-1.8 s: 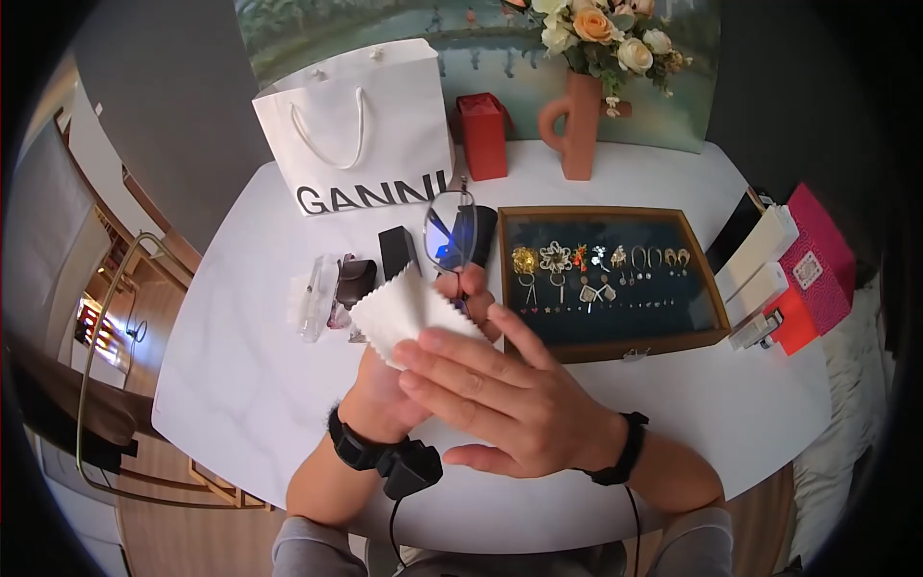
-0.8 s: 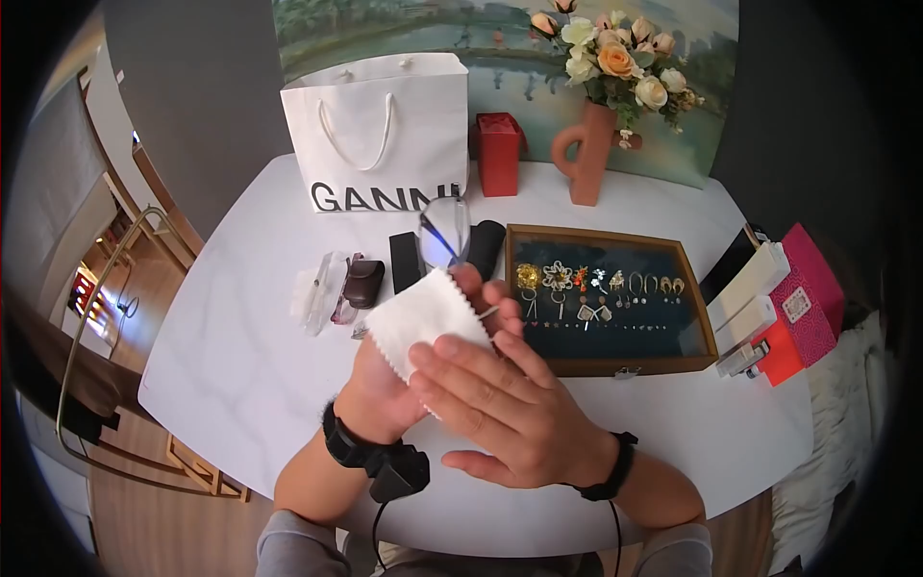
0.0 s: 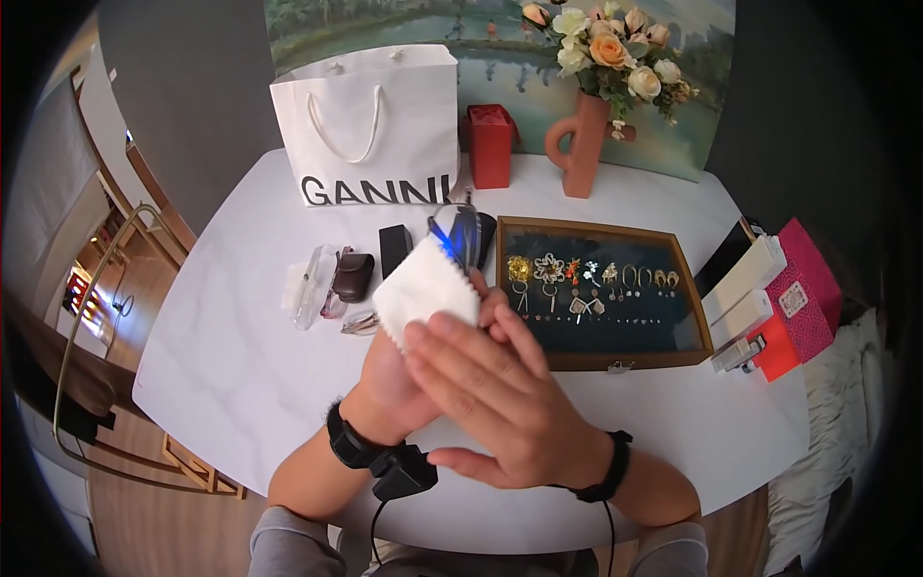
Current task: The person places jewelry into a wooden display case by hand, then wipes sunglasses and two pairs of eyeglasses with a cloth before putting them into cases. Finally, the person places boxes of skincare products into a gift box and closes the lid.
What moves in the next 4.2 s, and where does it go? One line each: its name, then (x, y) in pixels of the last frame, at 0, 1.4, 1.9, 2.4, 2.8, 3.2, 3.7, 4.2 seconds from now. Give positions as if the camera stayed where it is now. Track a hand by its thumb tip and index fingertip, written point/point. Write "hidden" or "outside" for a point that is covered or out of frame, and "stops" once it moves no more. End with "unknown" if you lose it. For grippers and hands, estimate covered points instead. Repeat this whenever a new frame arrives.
white cleaning cloth: (425, 293) (539, 307) (557, 317) (531, 321) (565, 318) (553, 338) (565, 331) (576, 331)
black thin-framed eyeglasses: (457, 267) (490, 306) (494, 285) (526, 326) (504, 307) (485, 289) (514, 272) (521, 274)
left hand: (423, 276)/(471, 293) (492, 315)/(479, 294) (504, 313)/(509, 305) (520, 341)/(520, 333) (510, 324)/(523, 319) (488, 303)/(491, 297) (426, 274)/(414, 250) (411, 281)/(383, 244)
right hand: (431, 449)/(422, 351) (549, 308)/(548, 294) (547, 301)/(549, 289) (551, 307)/(541, 288) (571, 288)/(562, 277) (532, 313)/(532, 313) (536, 311)/(545, 316) (541, 312)/(551, 318)

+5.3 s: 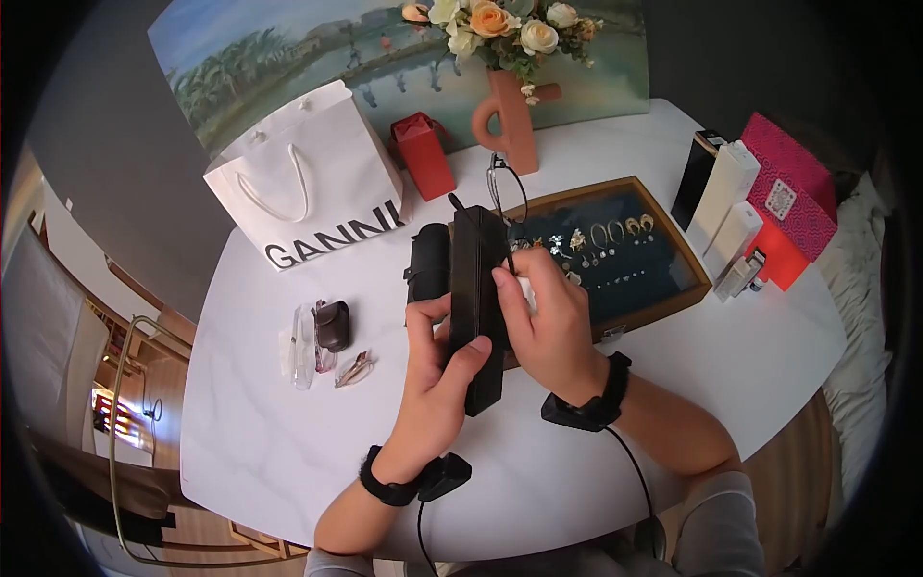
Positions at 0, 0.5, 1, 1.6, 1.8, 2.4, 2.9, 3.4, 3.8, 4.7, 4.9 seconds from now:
white cleaning cloth: (525, 291) (527, 276) (529, 274) (507, 357) (501, 372) (515, 318) (477, 387) (473, 379) (444, 425) (451, 476) (455, 480)
black thin-framed eyeglasses: (506, 224) (515, 219) (498, 228) (460, 292) (444, 311) (456, 307) hidden hidden hidden hidden hidden
black folding glasses case: (477, 307) (489, 311) (440, 347) (387, 327) (390, 341) (397, 340) (380, 355) (363, 340) (336, 287) (391, 282) (389, 281)
left hand: (486, 343)/(458, 302) (472, 338)/(463, 298) (420, 327)/(430, 295) (372, 317)/(390, 290) (393, 325)/(401, 282) (370, 315)/(396, 300) (376, 300)/(398, 281) (334, 292)/(368, 275) (351, 249)/(315, 225) (456, 292)/(429, 253) (457, 293)/(428, 255)
right hand: (498, 277)/(513, 271) (508, 265)/(522, 258) (507, 262)/(523, 261) (479, 297)/(494, 314) (468, 316)/(490, 331) (474, 305)/(496, 288) (447, 351)/(431, 312) (430, 392)/(431, 333) (421, 442)/(416, 422) (429, 475)/(428, 475) (428, 475)/(426, 476)

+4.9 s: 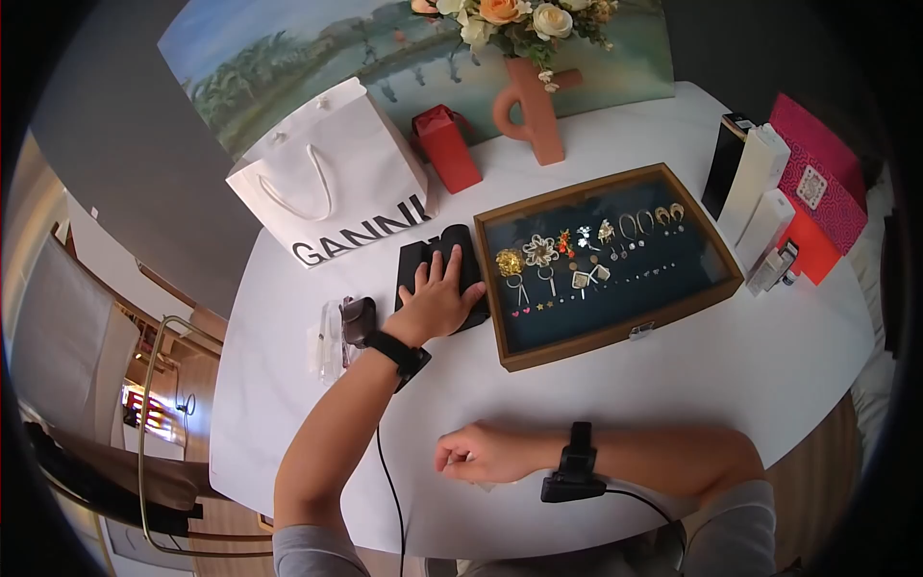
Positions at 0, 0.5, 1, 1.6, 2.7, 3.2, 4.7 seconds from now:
white cleaning cloth: (476, 479) (477, 480) (482, 479) (481, 479) (388, 371) (395, 370) (387, 299)
small brown leather case: (359, 320) (359, 320) (361, 322) (336, 284) (261, 301) (305, 298) (341, 324)
small folding eyeglasses: (369, 370) (369, 370) (369, 370) (369, 370) (356, 368) (365, 373) (320, 305)
right hand: (449, 473)/(448, 473) (446, 473)/(444, 469) (447, 471)/(448, 470) (449, 471)/(449, 470) (382, 377)/(368, 348) (388, 375)/(390, 368) (359, 271)/(358, 259)

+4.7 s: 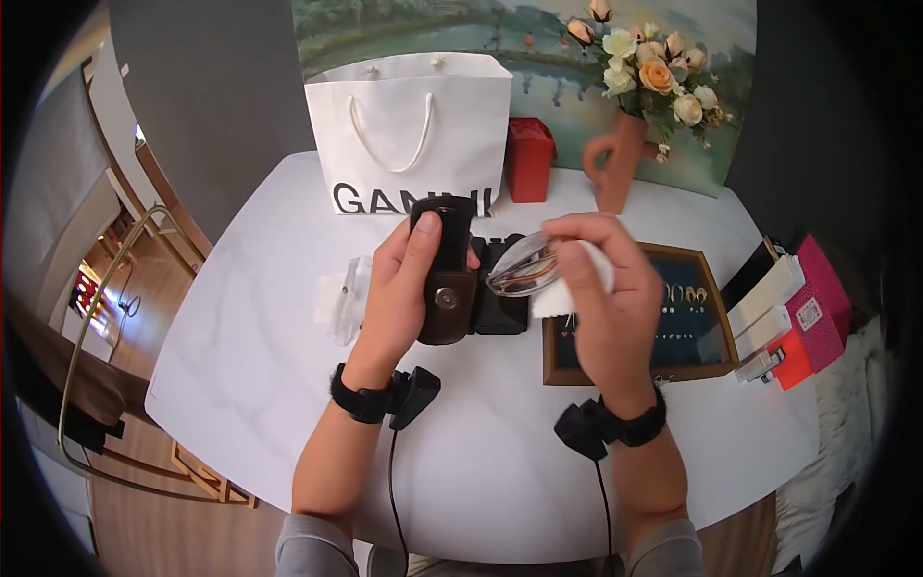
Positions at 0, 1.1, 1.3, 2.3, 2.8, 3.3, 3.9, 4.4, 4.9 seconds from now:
white cleaning cloth: (571, 284) (535, 323) (553, 300) (531, 327) (475, 390) (443, 423) (444, 409) (626, 213) (508, 278)
small brown leather case: (446, 288) (501, 320) (498, 316) (492, 307) (458, 247) (461, 286) (483, 282) stops
purple-framed eyeglasses: (387, 299) (387, 299) (387, 299) (387, 299) (387, 299) (387, 299) (384, 289) (483, 276) (506, 349)
left hand: (423, 209)/(466, 240) (460, 250)/(493, 230) (456, 237)/(499, 232) (494, 268)/(470, 218) (397, 212)/(389, 207) (424, 286)/(423, 258) (376, 285)/(368, 282) (453, 250)/(462, 270) (480, 286)/(504, 323)
right hand: (556, 248)/(547, 235) (507, 291)/(491, 274) (564, 262)/(545, 244) (476, 321)/(496, 311) (424, 354)/(439, 356) (414, 389)/(418, 396) (427, 375)/(422, 381) (612, 247)/(653, 179) (485, 318)/(503, 222)

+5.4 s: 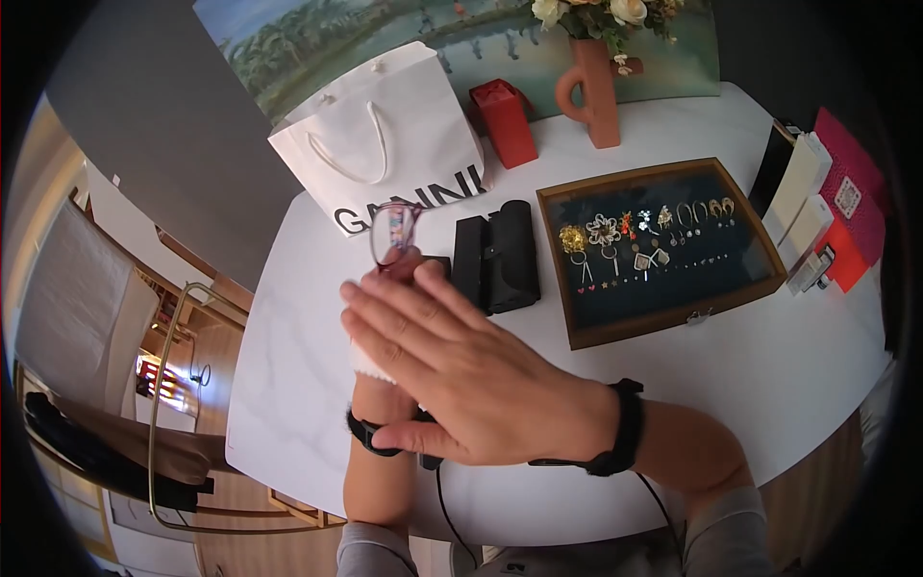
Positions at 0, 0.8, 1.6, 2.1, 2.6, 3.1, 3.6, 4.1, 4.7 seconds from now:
white cleaning cloth: (371, 358) hidden (396, 288) (358, 346) (360, 340) (361, 335) (438, 264) (369, 320) (450, 283)
purple-framed eyeglasses: (394, 267) (378, 280) (409, 340) (366, 274) (444, 374) (376, 279) (457, 360) (346, 287) (442, 367)
left hand: (375, 261)/(399, 279) (376, 272)/(382, 283) (413, 290)/(451, 289) (364, 260)/(387, 281) (453, 294)/(492, 287) (370, 258)/(387, 278) (455, 289)/(489, 303) (332, 267)/(348, 301) (429, 307)/(466, 319)
right hand: (377, 439)/(355, 312) (377, 473)/(346, 361) (388, 389)/(399, 236) (383, 438)/(355, 321) (411, 340)/(442, 182) (369, 461)/(350, 339) (406, 355)/(423, 205) (369, 480)/(340, 360) (414, 335)/(419, 188)

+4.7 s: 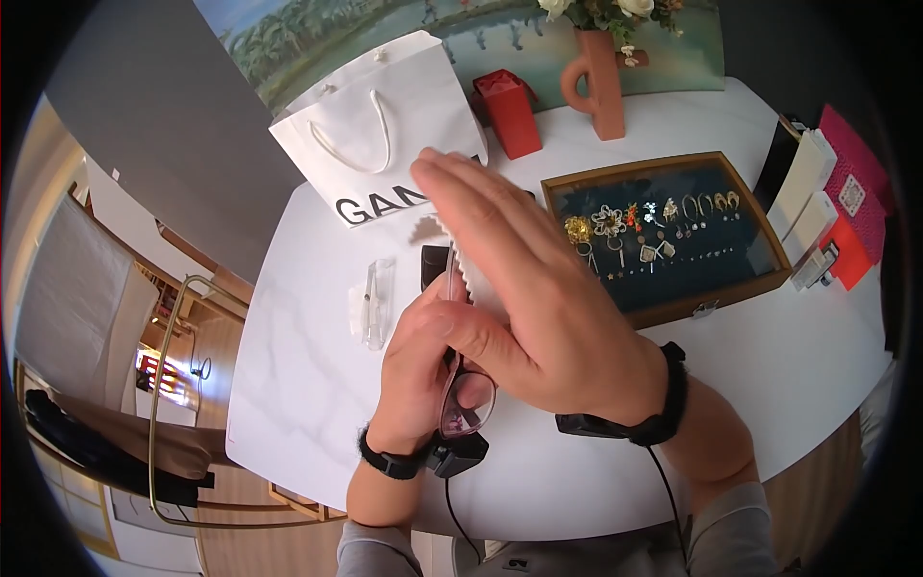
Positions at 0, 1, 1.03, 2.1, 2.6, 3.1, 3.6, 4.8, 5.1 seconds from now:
white cleaning cloth: (464, 267) (527, 286) (528, 278) (557, 214) (613, 208) (633, 175) (562, 207) (522, 244) (525, 246)
purple-framed eyeglasses: (461, 353) (469, 323) (455, 320) (482, 246) (522, 205) (552, 185) (532, 259) (499, 274) (492, 280)
clear plastic glasses case: (378, 303) (378, 303) (378, 303) (349, 232) (441, 242) (478, 247) (516, 265) (488, 269) (481, 274)
left hand: (440, 294)/(477, 307) (473, 287)/(497, 292) (447, 267)/(461, 271) (346, 224)/(373, 202) (447, 266)/(463, 215) (472, 281)/(489, 226) (494, 259)/(528, 237) (492, 263)/(492, 232) (474, 268)/(480, 234)
right hand: (427, 322)/(433, 169) (473, 327)/(468, 288) (474, 311)/(473, 278) (508, 201)/(519, 202) (590, 131)/(567, 132) (581, 139)/(589, 124) (533, 201)/(548, 177) (511, 234)/(520, 231) (488, 247)/(498, 246)

